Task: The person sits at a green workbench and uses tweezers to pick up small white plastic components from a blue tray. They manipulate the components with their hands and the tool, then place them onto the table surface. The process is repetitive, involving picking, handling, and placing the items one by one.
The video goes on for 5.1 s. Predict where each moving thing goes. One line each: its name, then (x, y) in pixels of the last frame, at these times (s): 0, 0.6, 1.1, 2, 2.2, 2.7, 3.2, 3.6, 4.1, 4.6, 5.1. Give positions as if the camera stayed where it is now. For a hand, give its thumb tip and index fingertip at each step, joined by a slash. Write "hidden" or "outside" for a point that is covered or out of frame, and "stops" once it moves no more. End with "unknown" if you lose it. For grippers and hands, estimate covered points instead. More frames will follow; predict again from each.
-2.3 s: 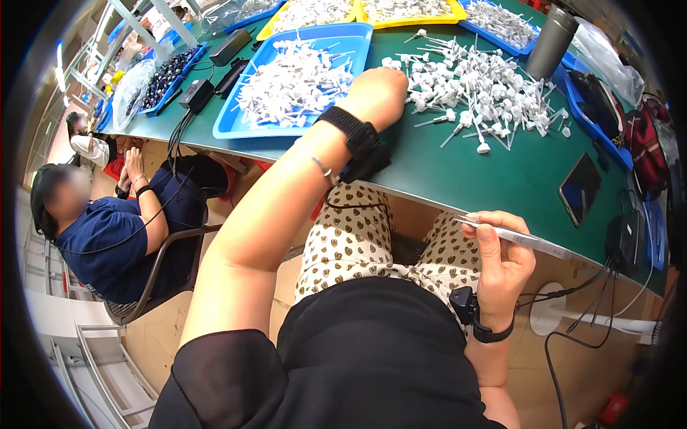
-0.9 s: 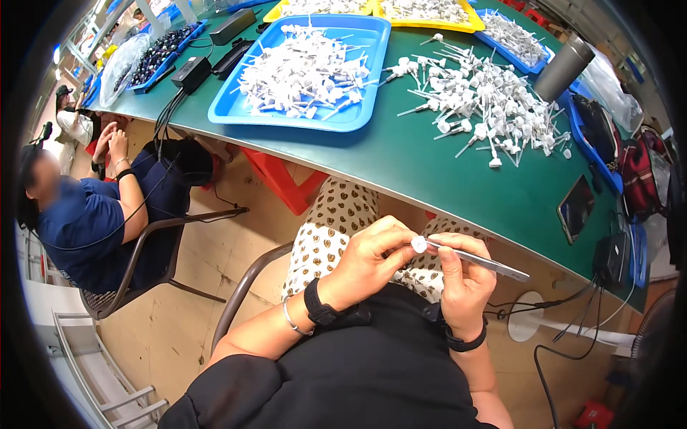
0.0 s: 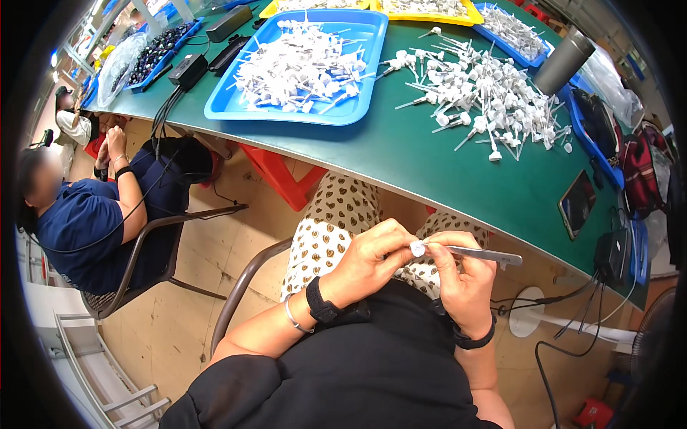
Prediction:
metal tweezers: (476, 253) (478, 252) (478, 251) (474, 251) (472, 252) (473, 252) (472, 252) (470, 254) (465, 255) (500, 246) (509, 244)
white plastic component with stem: (418, 249) (416, 242) (416, 244) (415, 245) (415, 249) (414, 244) (414, 244) (414, 247) (409, 245) (393, 191) hidden
left hand: (417, 252)/(421, 245) (413, 248)/(420, 239) (412, 250)/(418, 240) (414, 251)/(418, 242) (415, 254)/(419, 244) (411, 249)/(417, 240) (412, 249)/(416, 240) (413, 251)/(417, 242) (406, 249)/(414, 242) (390, 201)/(400, 199) (370, 55)/(372, 27)
right hand: (433, 245)/(432, 240) (436, 244)/(436, 238) (436, 242)/(436, 234) (433, 242)/(433, 239) (431, 245)/(431, 242) (432, 243)/(431, 237) (430, 242)/(431, 237) (426, 246)/(427, 241) (422, 249)/(427, 238) (468, 238)/(469, 227) (473, 235)/(476, 224)

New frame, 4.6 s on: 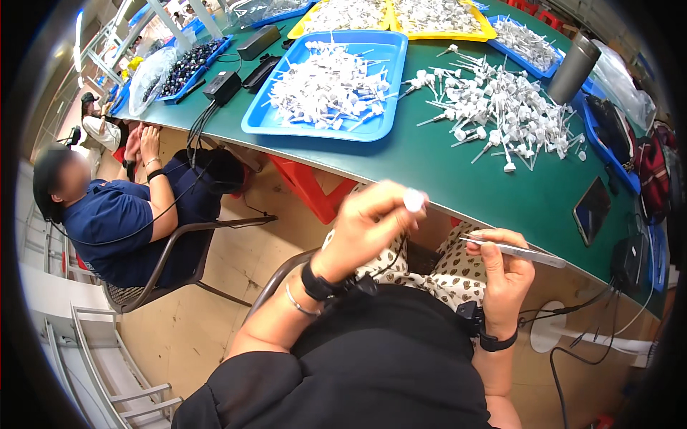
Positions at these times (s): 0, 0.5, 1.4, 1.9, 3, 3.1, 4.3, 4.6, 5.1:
metal tweezers: (513, 251) (521, 248) (517, 248) (497, 255) (490, 257) (490, 257) (494, 257) (487, 260) (486, 258)
white plastic component with stem: (415, 84) (415, 84) (433, 78) (433, 235) (435, 249) stops
left hand: (411, 209)/(420, 208) (391, 76)/(391, 49) (423, 79)/(429, 61) (432, 247)/(437, 238) (429, 255)/(437, 245) stops
right hand: (482, 244)/(484, 234) (487, 241)/(490, 231) (483, 238)/(485, 232) (467, 251)/(467, 237) (454, 247)/(455, 240) (454, 247)/(455, 240) (455, 248)/(456, 242) (449, 250)/(450, 244) (449, 249)/(449, 243)

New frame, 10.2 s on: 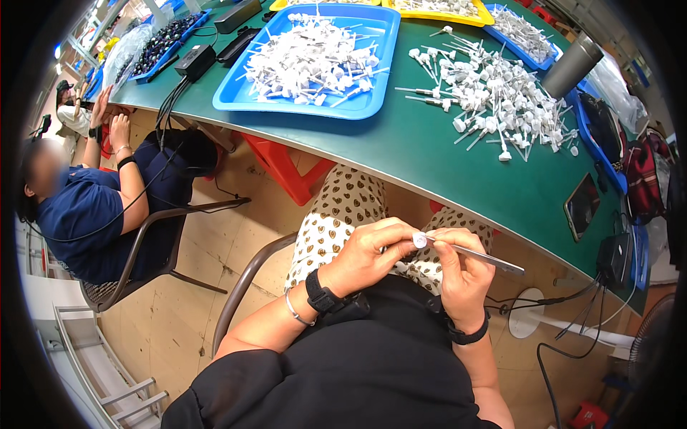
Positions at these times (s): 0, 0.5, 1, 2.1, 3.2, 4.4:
metal tweezers: (477, 255) (463, 267) (482, 247) (508, 247) (482, 255) (475, 257)
white plastic component with stem: (436, 93) (436, 93) (436, 93) hidden (423, 239) (422, 243)
left hand: (413, 246)/(421, 236) (413, 249)/(420, 239) (413, 244)/(422, 236) (414, 87)/(411, 88) (420, 245)/(427, 234) (415, 249)/(430, 233)
right hand: (434, 243)/(436, 238) (423, 248)/(428, 243) (446, 240)/(448, 227) (473, 235)/(477, 225) (441, 242)/(443, 233) (435, 243)/(439, 239)

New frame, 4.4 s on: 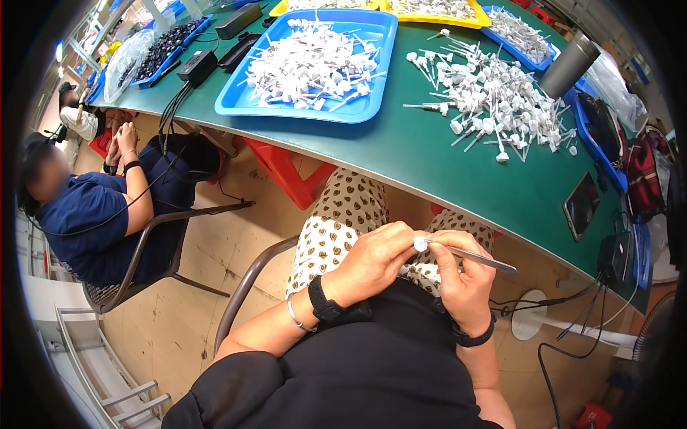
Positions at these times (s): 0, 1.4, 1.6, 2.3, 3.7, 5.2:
metal tweezers: (473, 257) (476, 253) (476, 253) (476, 252) (475, 254) (506, 249)
white plastic component with stem: (421, 245) (419, 241) (418, 241) (418, 241) (418, 243) (350, 116)
left hand: (414, 250)/(429, 234) (415, 247)/(425, 235) (416, 248)/(426, 236) (417, 249)/(427, 236) (415, 249)/(428, 236) (353, 135)/(370, 114)
right hand: (434, 244)/(437, 240) (435, 241)/(437, 235) (435, 241)/(437, 235) (435, 242)/(436, 237) (432, 242)/(436, 238) (474, 237)/(475, 224)

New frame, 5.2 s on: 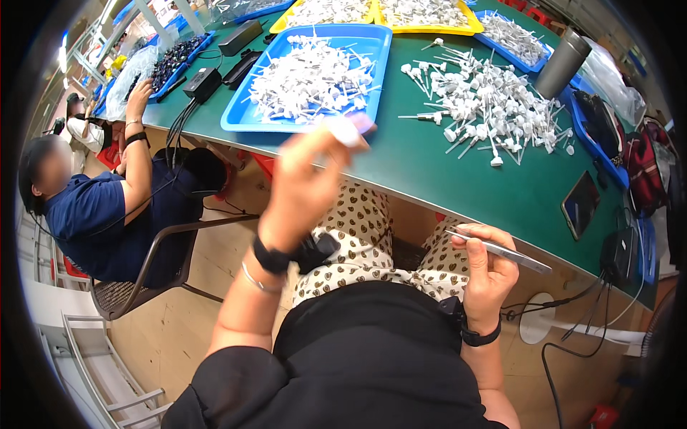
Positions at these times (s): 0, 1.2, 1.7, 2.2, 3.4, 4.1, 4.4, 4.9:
metal tweezers: (500, 251) (490, 254) (476, 259) (473, 256) (474, 264) (474, 260) stops
white plastic component with stem: (437, 117) (414, 231) (419, 247) stops
left hand: (347, 149)/(362, 128) (416, 240)/(429, 232) (419, 252)/(429, 240) stops
right hand: (468, 241)/(469, 228) (461, 247)/(463, 233) (437, 249)/(439, 242) (433, 247)/(435, 242) (430, 253)/(435, 244) (432, 250)/(435, 243) stops

